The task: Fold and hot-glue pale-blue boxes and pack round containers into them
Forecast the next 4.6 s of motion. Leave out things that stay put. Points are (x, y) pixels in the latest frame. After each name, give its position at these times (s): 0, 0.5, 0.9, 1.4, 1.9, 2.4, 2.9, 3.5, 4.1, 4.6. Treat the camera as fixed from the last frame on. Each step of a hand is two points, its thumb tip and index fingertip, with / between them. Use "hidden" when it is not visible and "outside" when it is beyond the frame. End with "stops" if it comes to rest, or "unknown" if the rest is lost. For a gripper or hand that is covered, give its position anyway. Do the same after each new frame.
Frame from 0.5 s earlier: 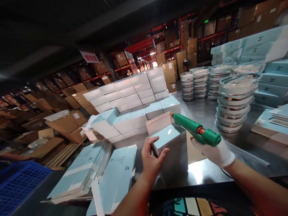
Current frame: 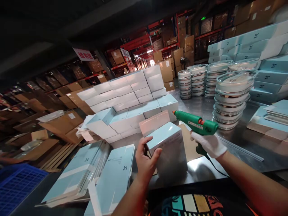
pale-blue cardboard box: (166, 149) (171, 154) (172, 154) (171, 155) (172, 157) (179, 159) (158, 129) (171, 142) (169, 138) (171, 138)
round clear container: (235, 81) (235, 81) (235, 81) (235, 81) (235, 81) (235, 81) (233, 84) (216, 86) (187, 114) hidden
left hand: (159, 146)/(151, 139) (156, 142)/(154, 135) (163, 146)/(158, 140) (165, 153)/(167, 147) (164, 153)/(165, 147) (170, 157)/(173, 137) (157, 145)/(151, 138) (163, 159)/(157, 144) (163, 155)/(154, 142) (167, 159)/(157, 141)

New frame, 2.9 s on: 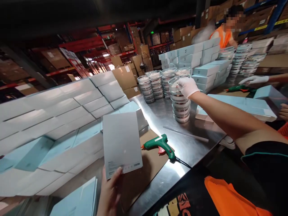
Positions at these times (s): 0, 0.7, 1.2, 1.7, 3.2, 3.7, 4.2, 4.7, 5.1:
pale-blue cardboard box: (122, 144) (129, 157) (107, 169) (110, 170) hidden outside hidden outside (81, 211)
green hot glue gun: (160, 143) (160, 143) (160, 143) (160, 143) hidden (150, 157) (161, 133) (158, 142) (158, 141)
round clear container: (179, 85) (168, 88) (138, 126) hidden hidden hidden hidden hidden hidden
left hand: (122, 166)/(115, 159) (132, 180)/(125, 161) (132, 175)/(121, 160) (138, 176)/(125, 159) (112, 178)/(112, 168) (127, 176)/(120, 169) (117, 179)/(114, 171) (109, 175)/(111, 166) (117, 174)/(119, 164)
right hand: (178, 86)/(179, 85) (170, 87)/(170, 86) (136, 115)/(147, 115) (150, 155)/(149, 133) unknown

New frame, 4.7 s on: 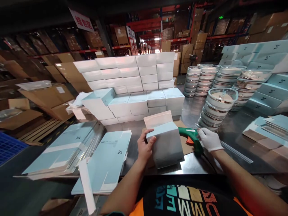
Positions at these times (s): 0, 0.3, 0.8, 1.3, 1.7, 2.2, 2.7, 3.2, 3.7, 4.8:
pale-blue cardboard box: (166, 143) (169, 140) (161, 137) (169, 138) (168, 125) (120, 93) (136, 94) stops
left hand: (155, 135)/(153, 131) (162, 138)/(159, 133) (165, 144)/(163, 139) (164, 152)/(157, 132) (151, 137)/(149, 136) (107, 96)/(109, 100) (161, 130)/(158, 126) (164, 149)/(162, 142) (165, 149)/(163, 150) (169, 153)/(170, 157)
right hand: (194, 127)/(197, 134) (175, 127)/(171, 124) (180, 146)/(175, 138) (176, 152)/(176, 132) (177, 147)/(172, 135) (176, 155)/(169, 148) (176, 156)/(170, 151) (171, 158)/(172, 160) (171, 155)/(170, 156) (171, 154)/(170, 155)

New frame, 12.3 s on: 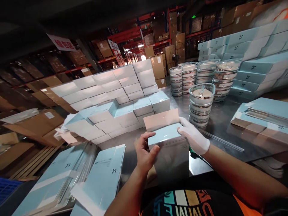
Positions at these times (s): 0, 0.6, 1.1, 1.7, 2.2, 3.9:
pale-blue cardboard box: (169, 150) (166, 149) (175, 149) (188, 103) (204, 95) (166, 149)
round clear container: (202, 94) (202, 94) (202, 94) (207, 95) (225, 99) (169, 142)
left hand: (157, 144)/(153, 135) (159, 146)/(162, 141) (170, 150)/(173, 128) (182, 120)/(183, 118) (197, 114)/(200, 110) (162, 156)/(153, 143)
right hand: (176, 126)/(170, 120) (178, 141)/(173, 138) (181, 144)/(178, 114) (205, 98)/(202, 99) (216, 96)/(213, 96) (186, 146)/(181, 131)

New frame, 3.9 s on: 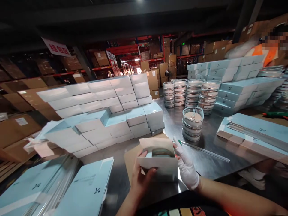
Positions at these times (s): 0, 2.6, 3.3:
green hot glue gun: (179, 143) hidden (173, 157)
pale-blue cardboard box: (158, 161) (153, 165) (149, 165)
left hand: (153, 169)/(145, 155) (145, 159)/(142, 154) (139, 158)/(138, 153)

